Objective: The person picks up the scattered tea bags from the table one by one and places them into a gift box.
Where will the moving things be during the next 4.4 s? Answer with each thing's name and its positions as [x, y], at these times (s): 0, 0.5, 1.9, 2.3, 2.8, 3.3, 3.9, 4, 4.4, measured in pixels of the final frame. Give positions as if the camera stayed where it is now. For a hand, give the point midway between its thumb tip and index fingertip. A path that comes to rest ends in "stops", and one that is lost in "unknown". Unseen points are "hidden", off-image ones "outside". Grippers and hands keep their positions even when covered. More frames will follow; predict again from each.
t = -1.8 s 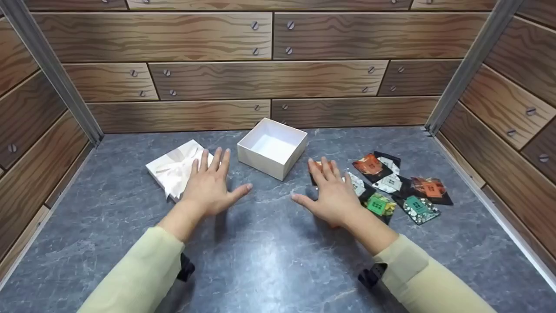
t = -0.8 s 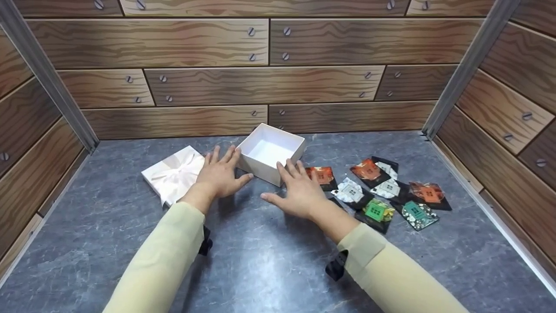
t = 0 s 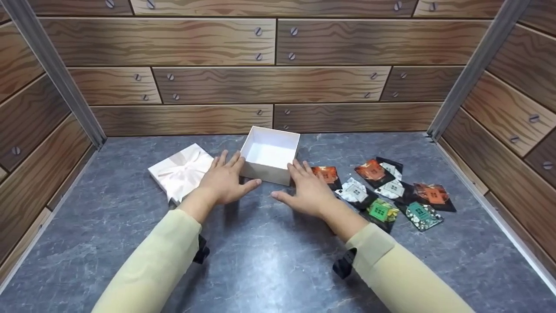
open white gift box: [269, 155] [267, 161] [272, 189] [272, 192] [272, 197] stops
left hand: [260, 172] [261, 185] [267, 225] unknown
right hand: [289, 181] [294, 187] [307, 218] [308, 224] unknown

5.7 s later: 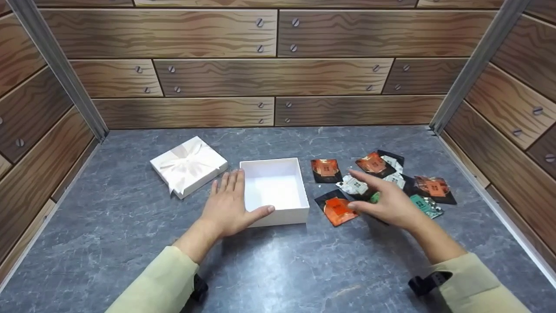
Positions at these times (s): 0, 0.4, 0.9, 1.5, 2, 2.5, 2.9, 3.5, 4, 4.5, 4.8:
white and black tea bag: [353, 186] [353, 186] [354, 185] [354, 184] [354, 184] [355, 183] [335, 167] [282, 168] [264, 175] [258, 179] [256, 182]
right hand: [354, 191] [368, 185] [363, 186] [362, 189] [362, 188] [367, 179] [351, 165] [299, 169] [280, 177] [273, 181] [272, 185]

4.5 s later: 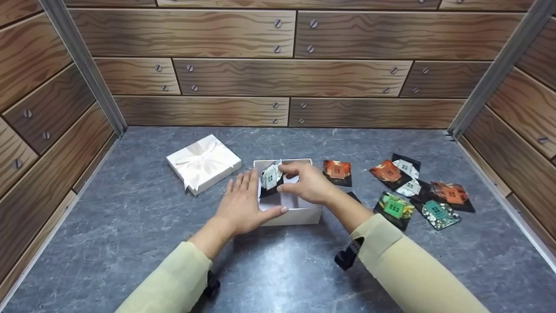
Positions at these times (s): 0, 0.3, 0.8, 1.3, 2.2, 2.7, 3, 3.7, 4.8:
white and black tea bag: [272, 178] [270, 181] [269, 184] [270, 185] [270, 185] [272, 191] stops
right hand: [287, 181] [285, 185] [286, 189] [289, 193] [291, 191] [293, 188] [312, 175] [363, 180] [360, 204]

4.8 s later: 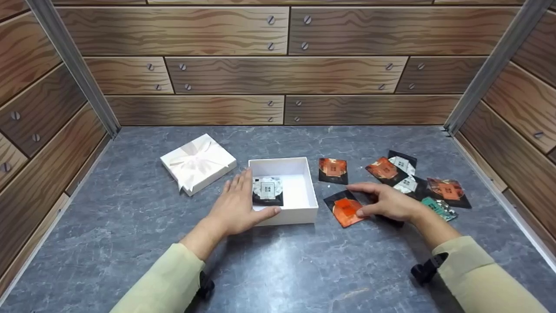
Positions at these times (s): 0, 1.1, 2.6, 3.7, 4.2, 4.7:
bright orange and black tea bag: [345, 209] [345, 208] [347, 201] [297, 168] [278, 176] [271, 182]
right hand: [356, 202] [354, 205] [356, 198] [316, 168] [296, 175] [287, 179]

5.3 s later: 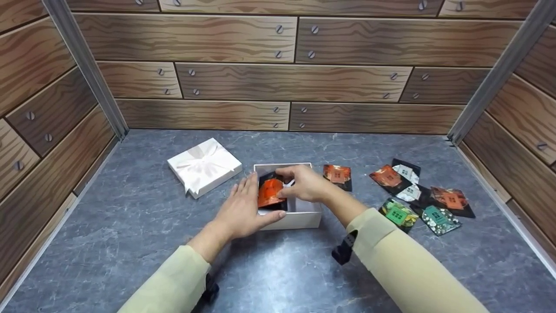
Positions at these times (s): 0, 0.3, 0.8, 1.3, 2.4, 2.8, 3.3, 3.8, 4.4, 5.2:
right hand: [284, 186] [284, 187] [283, 186] [288, 181] [364, 162] [394, 177] [409, 201] [404, 217] stops

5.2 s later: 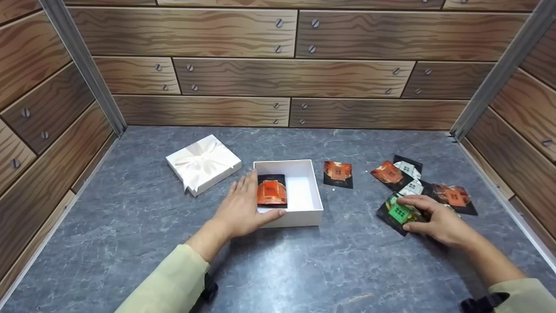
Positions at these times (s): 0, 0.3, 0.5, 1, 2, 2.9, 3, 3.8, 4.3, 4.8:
green and black tea bag: [399, 213] [397, 213] [397, 213] [392, 210] [387, 207] [377, 178] [372, 172] [315, 151] [293, 159] [276, 178]
right hand: [404, 216] [404, 215] [403, 214] [400, 209] [399, 205] [386, 183] [381, 178] [328, 157] [307, 161] [291, 177]

